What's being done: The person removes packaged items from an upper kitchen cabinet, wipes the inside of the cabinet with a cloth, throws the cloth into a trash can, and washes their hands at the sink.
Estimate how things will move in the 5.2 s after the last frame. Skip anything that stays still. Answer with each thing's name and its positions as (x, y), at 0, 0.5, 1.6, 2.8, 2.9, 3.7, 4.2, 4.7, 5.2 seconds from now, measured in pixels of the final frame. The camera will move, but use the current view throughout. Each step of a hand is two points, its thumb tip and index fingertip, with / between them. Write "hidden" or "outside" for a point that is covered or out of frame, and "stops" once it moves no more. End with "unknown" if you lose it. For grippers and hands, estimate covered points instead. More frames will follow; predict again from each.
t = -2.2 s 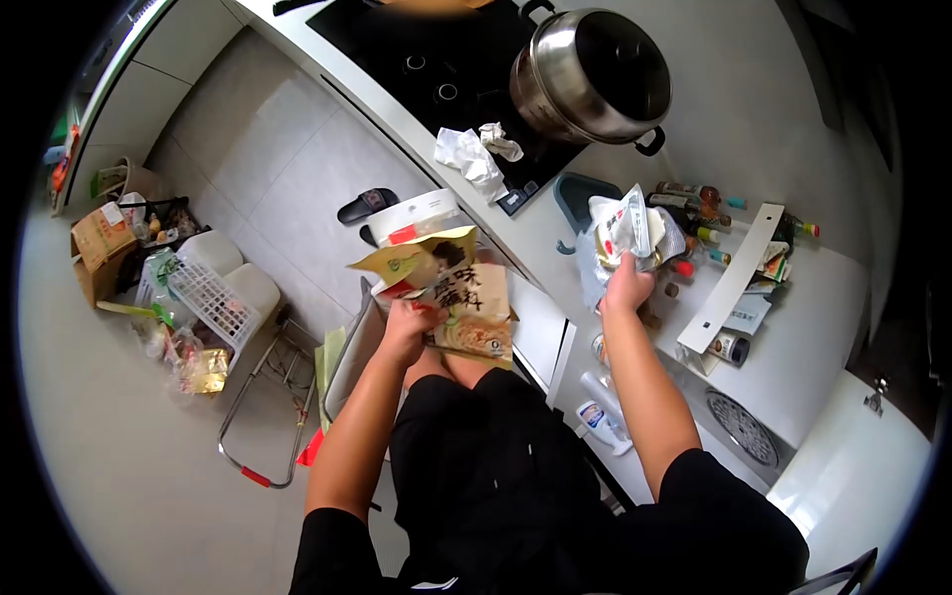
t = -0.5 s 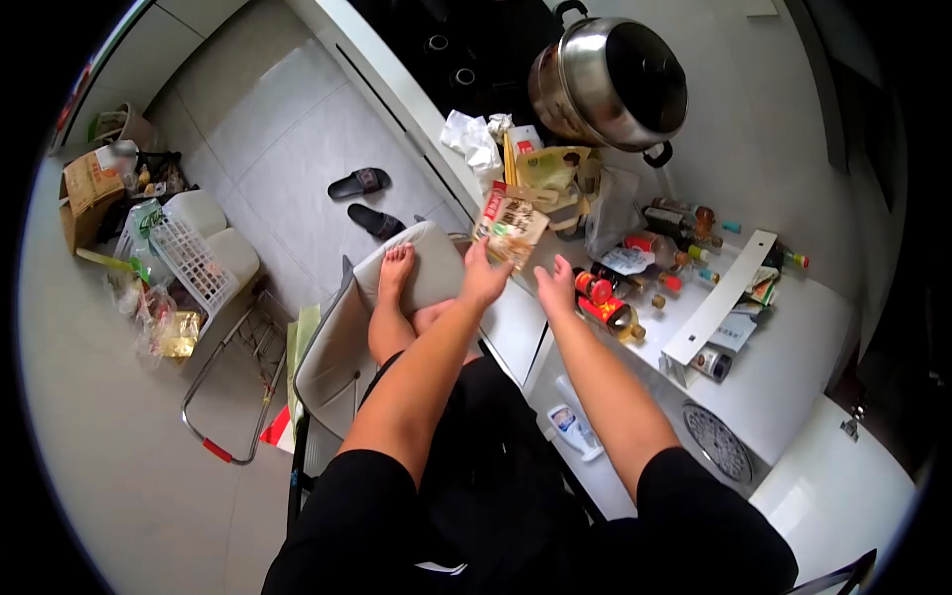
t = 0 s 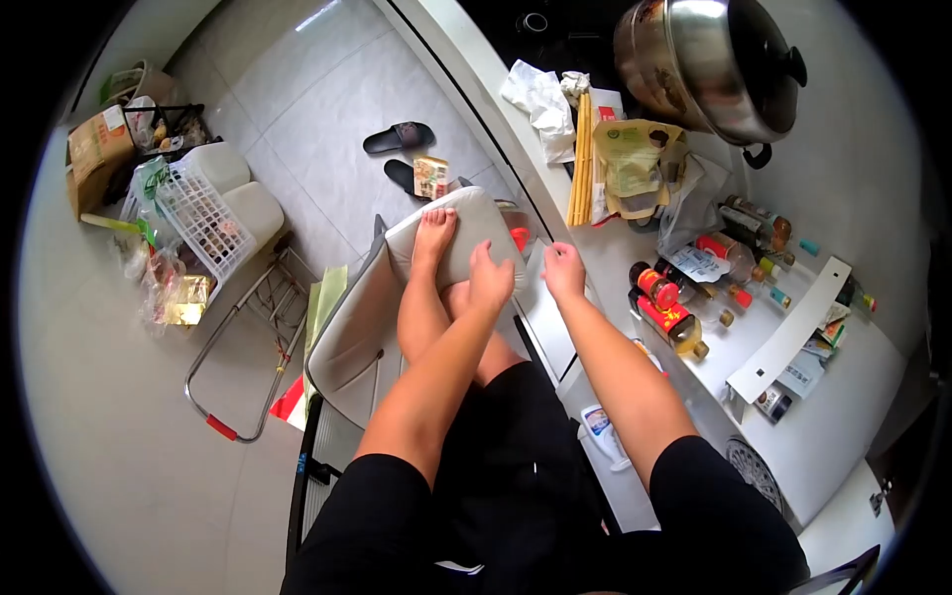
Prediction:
left hand: (511, 262)/(495, 242) (668, 370)/(663, 346) outside/(718, 582) unknown
right hand: (548, 246)/(552, 250) (676, 405)/(658, 408) unknown

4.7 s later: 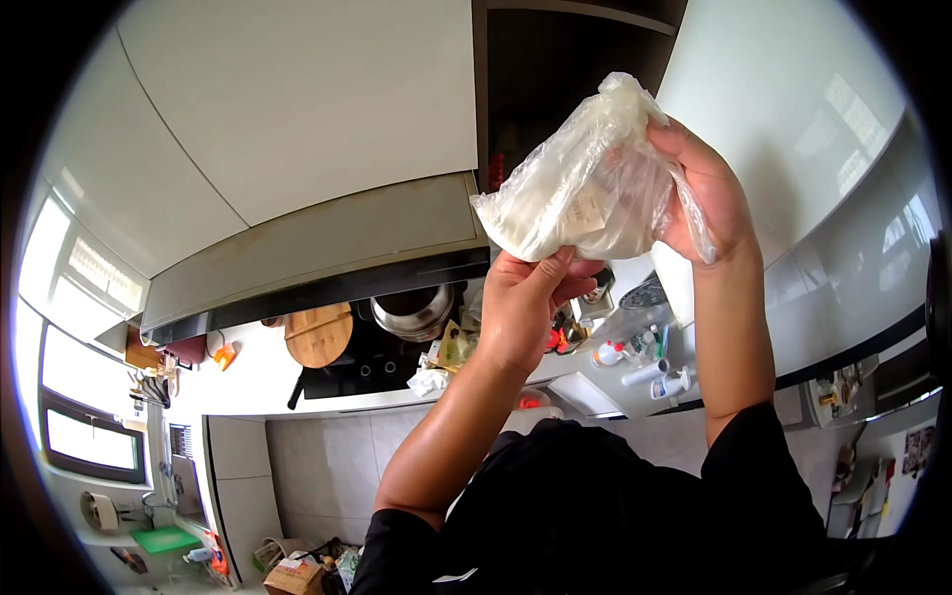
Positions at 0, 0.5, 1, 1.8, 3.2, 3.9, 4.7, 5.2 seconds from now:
knotted plastic bag of white powder: (580, 181) (560, 185) (618, 226) (595, 264) (415, 363) stops
red-handled kitchen knife: (497, 165) (497, 165) (497, 165) (497, 165) (497, 165) (497, 165) (501, 164) (540, 150)
left hand: (565, 245)/(572, 230) (546, 255)/(550, 233) (586, 312)/(524, 245) (535, 332)/(513, 298) (417, 460)/(422, 455) (424, 398)/(417, 387) (401, 410)/(399, 403) (408, 404)/(406, 397)
right hand: (656, 123)/(616, 108) (640, 121)/(604, 104) (644, 138)/(597, 133) (602, 214)/(563, 215) (428, 365)/(443, 381) (581, 155)/(587, 147) (506, 145)/(532, 131) (529, 153)/(558, 128)

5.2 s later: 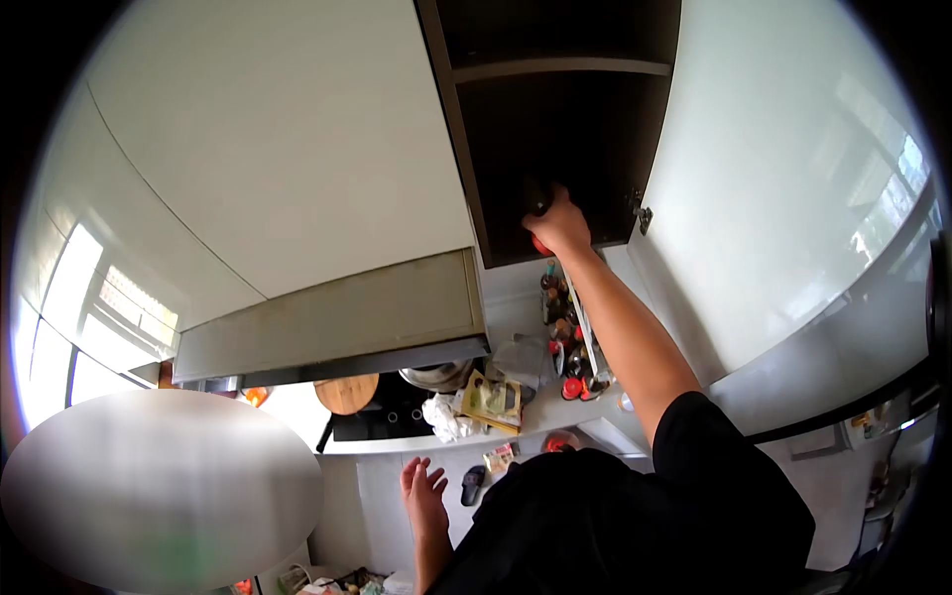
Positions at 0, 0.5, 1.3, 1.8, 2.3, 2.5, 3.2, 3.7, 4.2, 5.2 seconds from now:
red-handled kitchen knife: (538, 217) (561, 351) (503, 437) (509, 399) (494, 394) stops
large white cleaning cloth: (454, 428) (454, 428) (454, 428) (454, 428) (454, 428) (454, 428) (449, 429) (460, 441) (433, 476) (497, 439)
left hand: (419, 467)/(417, 459) (447, 455)/(447, 448) (487, 453)/(486, 449) (468, 522)/(468, 520) (475, 503)/(476, 500) (474, 504)/(475, 502) (475, 503)/(475, 501) (472, 487)/(471, 486) (434, 482)/(422, 456) (482, 468)/(492, 427)
right hand: (528, 221)/(558, 187) (571, 381)/(588, 365) (517, 452)/(519, 437) (509, 419)/(521, 410) (494, 399)/(505, 395) (514, 390)/(519, 384) (463, 438)/(460, 430) (468, 449)/(473, 443) (455, 468)/(449, 458) (504, 412)/(503, 406)

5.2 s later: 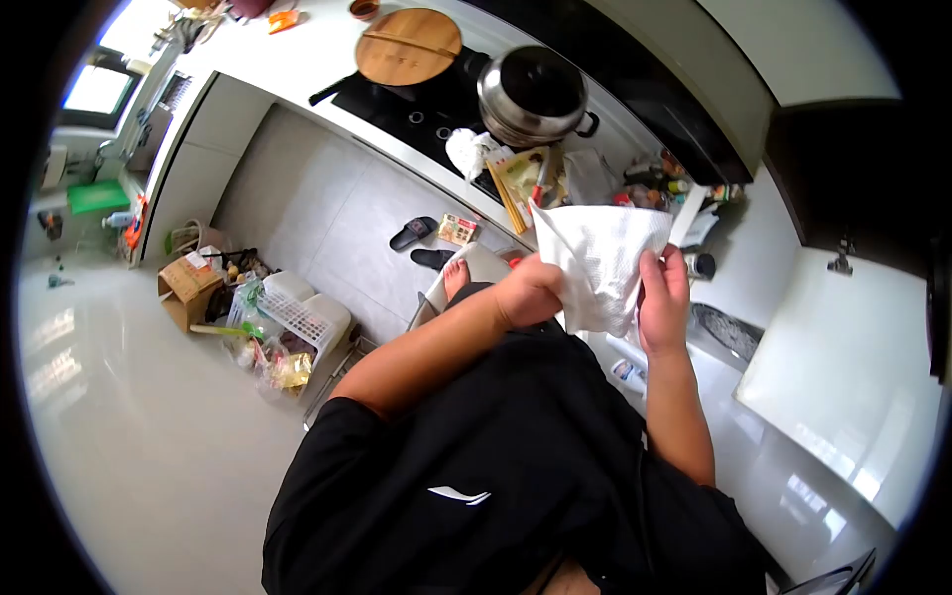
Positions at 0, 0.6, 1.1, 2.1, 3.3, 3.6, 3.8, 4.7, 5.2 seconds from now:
large white cleaning cloth: (599, 265) (614, 301) (503, 251) (422, 291) (737, 202) (684, 13) (688, 7) (718, 27) (718, 27)
small crumpled off-white wipe: hidden hidden hidden (480, 147) (679, 345) (698, 337) (715, 337) (792, 297) (849, 283)
left hand: (564, 284)/(605, 247) (582, 281)/(594, 271) (499, 248)/(500, 240) (424, 294)/(422, 288) (754, 156)/(751, 127) outside (705, 54)/(674, 16) (815, 265)/(815, 245) (870, 221)/(862, 205)
right hand: (645, 252)/(640, 240) (659, 299)/(652, 285) (553, 254)/(548, 254) (497, 151)/(489, 152) (695, 366)/(703, 367) (721, 360)/(727, 361) (739, 354)/(743, 355) (803, 311)/(793, 291) (879, 301)/(873, 289)

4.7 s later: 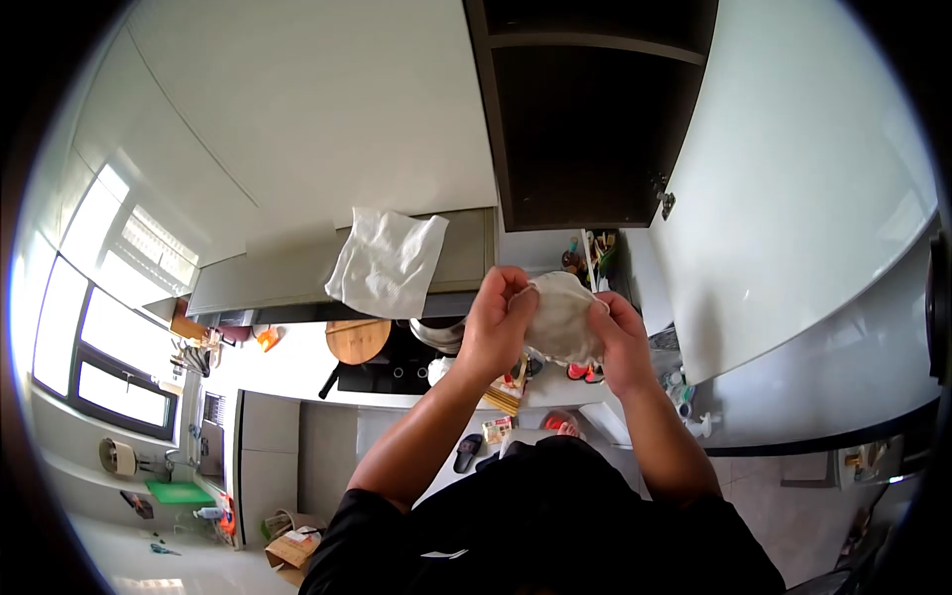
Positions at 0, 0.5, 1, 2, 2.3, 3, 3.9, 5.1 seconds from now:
small crumpled off-white wipe: (561, 317) (571, 262) outside (568, 7) (523, 23) (593, 23) (568, 6) (578, 23)
left hand: (535, 292)/(531, 280) (538, 215)/(535, 209) (494, 206)/(491, 181) (461, 15)/(469, 12) (459, 17)/(470, 10) (448, 17)/(465, 8) (461, 12)/(464, 13) (567, 29)/outside
right hand: (590, 307)/(580, 304) (617, 223)/(595, 232) outside (546, 8)/(555, 12) (492, 8)/(497, 20) (565, 14)/(582, 19) (543, 2)/(553, 7) (558, 13)/(565, 19)

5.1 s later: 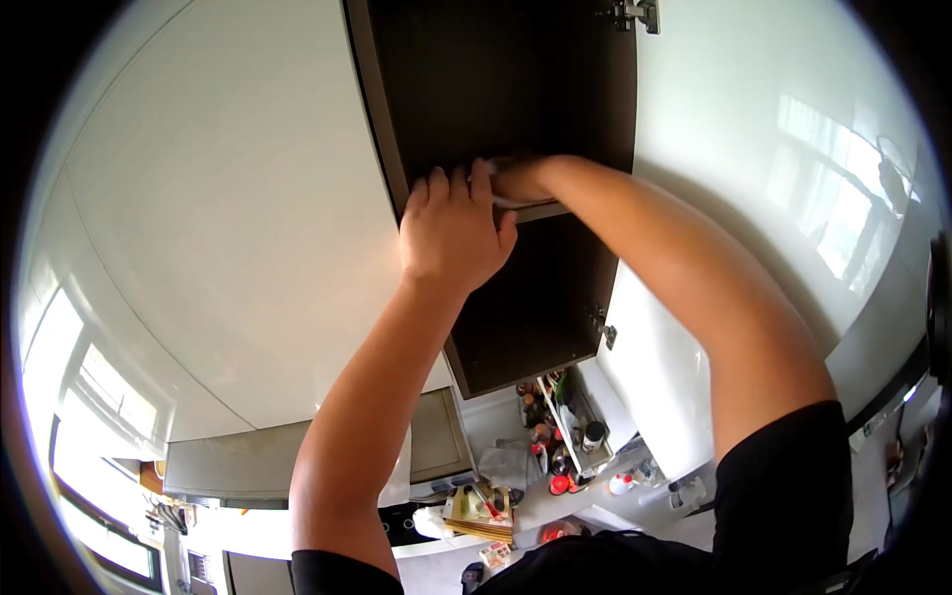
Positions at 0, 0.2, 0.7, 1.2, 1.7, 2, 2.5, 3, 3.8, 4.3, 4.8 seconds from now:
small crumpled off-white wipe: (498, 184) (521, 166) (470, 173) (520, 86) (523, 142) (534, 159) (446, 192) (547, 161) (524, 138) (421, 165) (504, 223)
left hand: (494, 213)/(474, 179) (508, 226)/(472, 192) (509, 224)/(472, 189) (510, 218)/(474, 178) (507, 222)/(475, 182) (508, 218)/(486, 174) (371, 240)/(357, 204) (380, 240)/(403, 230) (382, 243)/(401, 244) (395, 245)/(411, 244) (391, 253)/(413, 242)
right hand: (479, 180)/(485, 179) (501, 164)/(509, 160) (467, 175)/(470, 176) (507, 46)/(503, 51) (527, 146)/(530, 142) (543, 166)/(544, 169) (415, 267)/(436, 213) (498, 175)/(529, 171) (490, 149)/(504, 140) (411, 185)/(413, 189) (518, 256)/(503, 238)

